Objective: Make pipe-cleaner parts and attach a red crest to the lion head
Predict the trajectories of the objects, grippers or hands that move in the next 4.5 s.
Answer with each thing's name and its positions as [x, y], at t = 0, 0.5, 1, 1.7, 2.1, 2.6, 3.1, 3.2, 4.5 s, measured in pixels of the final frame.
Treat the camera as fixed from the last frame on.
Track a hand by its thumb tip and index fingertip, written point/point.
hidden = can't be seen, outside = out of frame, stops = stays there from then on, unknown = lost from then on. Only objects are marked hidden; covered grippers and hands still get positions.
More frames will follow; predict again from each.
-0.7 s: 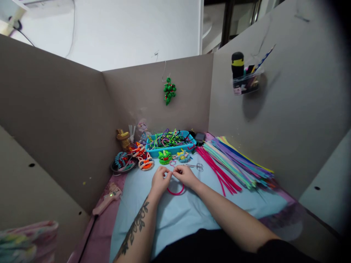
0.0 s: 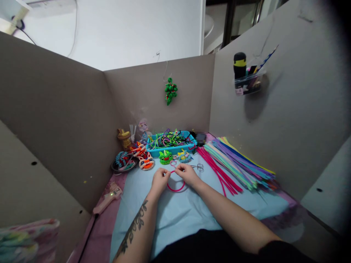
red pipe-cleaner ring: [176, 181] [176, 182] [171, 176] [162, 179] [167, 176] [170, 177] [174, 183] [176, 181] [169, 182]
right hand: [175, 170]/[178, 173] [175, 171]/[179, 174] [175, 169]/[175, 171] [179, 166]/[177, 164] [174, 171]/[173, 169] [173, 170]/[174, 173] [173, 173]/[174, 176] [174, 172]/[175, 175] [176, 170]/[173, 169]

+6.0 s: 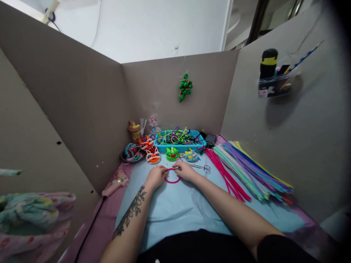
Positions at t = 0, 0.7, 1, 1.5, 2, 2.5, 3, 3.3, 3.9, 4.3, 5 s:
bunch of red pipe cleaners: [228, 175] [228, 175] [228, 175] [217, 162] [218, 162] [217, 158] [219, 162] [227, 174] stops
left hand: [170, 173]/[169, 171] [174, 183]/[170, 173] [171, 178]/[170, 169] [168, 171]/[169, 170] stops
right hand: [177, 172]/[172, 170] [174, 185]/[171, 171] [195, 158]/[194, 155] [218, 167]/[218, 166] [223, 162]/[221, 161] [214, 154]/[211, 149] [222, 165]/[222, 162] [252, 160]/[257, 157] [233, 167]/[236, 166] [235, 167]/[235, 166] [233, 167]/[233, 168]

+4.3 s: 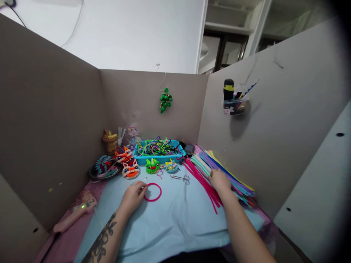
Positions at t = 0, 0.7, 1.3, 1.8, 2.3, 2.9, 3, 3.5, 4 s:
mint green pipe cleaner: hidden hidden hidden hidden [226, 165] [199, 178] [199, 177] [135, 164] [145, 179]
mint green pipe cleaner: hidden hidden hidden hidden [228, 164] [202, 179] [203, 178] [141, 165] [145, 175]
left hand: [147, 187]/[149, 189] [147, 188]/[148, 190] [147, 188]/[149, 190] [148, 188]/[149, 191] [148, 188]/[149, 191] [199, 184]/[197, 179] [200, 178]/[201, 180] [128, 163]/[132, 161] [135, 175]/[136, 175]
right hand: [211, 177]/[211, 176] [209, 177]/[209, 177] [208, 176]/[209, 177] [208, 174]/[209, 175] [227, 165]/[220, 169] [201, 180]/[199, 183] [202, 182]/[199, 185] [215, 176]/[210, 169] [152, 190]/[148, 177]

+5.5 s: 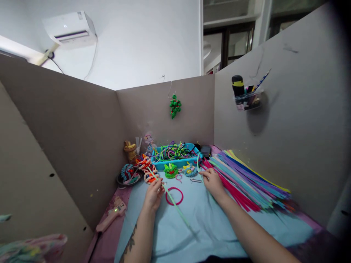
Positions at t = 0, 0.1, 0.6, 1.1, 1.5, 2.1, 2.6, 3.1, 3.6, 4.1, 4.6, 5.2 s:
mint green pipe cleaner: [169, 196] [170, 195] [171, 189] [176, 200] [175, 189] [177, 199] [177, 198] [178, 200] [176, 204] stops
left hand: [162, 180]/[162, 179] [164, 181]/[164, 181] [157, 177]/[157, 177] [175, 185]/[175, 184] [177, 185]/[179, 185] [183, 191]/[184, 196] [183, 191]/[185, 199] [183, 192]/[186, 198] [184, 193]/[183, 202] [182, 191]/[182, 198] [181, 192]/[182, 200] [182, 193]/[181, 202]
right hand: [204, 176]/[197, 174] [196, 181]/[190, 174] [180, 198]/[172, 196] [177, 193]/[180, 199] [175, 198]/[180, 205] [184, 185]/[185, 188] [185, 187]/[183, 183] [185, 187]/[182, 187] [182, 191]/[184, 195] [185, 189]/[183, 189] [184, 189]/[182, 189] [184, 192]/[181, 190]

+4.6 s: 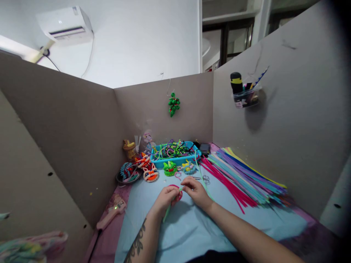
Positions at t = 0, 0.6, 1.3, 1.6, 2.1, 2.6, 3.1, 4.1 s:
mint green pipe cleaner: [174, 198] [174, 199] [174, 202] [174, 202] [186, 179] stops
left hand: [180, 189]/[181, 197] [181, 190]/[180, 198] [182, 192]/[181, 200] [182, 191]/[181, 200] [176, 187]/[176, 189] [178, 191]/[177, 196] [173, 189]/[173, 193] [173, 187]/[172, 188]
right hand: [183, 186]/[181, 186] [183, 189]/[180, 187] [184, 189]/[182, 193] [183, 190]/[181, 192] [201, 173]/[199, 175] stops

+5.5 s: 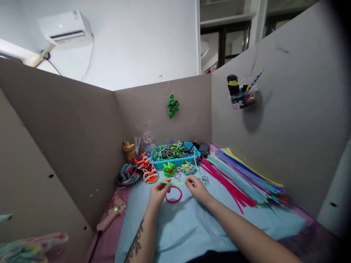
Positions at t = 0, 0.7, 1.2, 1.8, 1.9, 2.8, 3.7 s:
mint green pipe cleaner: [173, 183] [161, 188] [166, 181] [165, 185] [166, 185] [157, 182] hidden
mint green pipe cleaner: [200, 173] [200, 173] [195, 175] [179, 170] [170, 173] [167, 194] [185, 181]
left hand: [171, 184]/[171, 181] [156, 177]/[156, 178] [162, 167]/[166, 167] [164, 172]/[166, 174] [166, 173]/[168, 173] [153, 172]/[155, 169] unknown
right hand: [186, 181]/[187, 185] [198, 182]/[199, 179] [203, 179]/[201, 177] [197, 176]/[194, 174] [191, 180]/[188, 180] [186, 189]/[184, 190] [188, 164]/[189, 160]

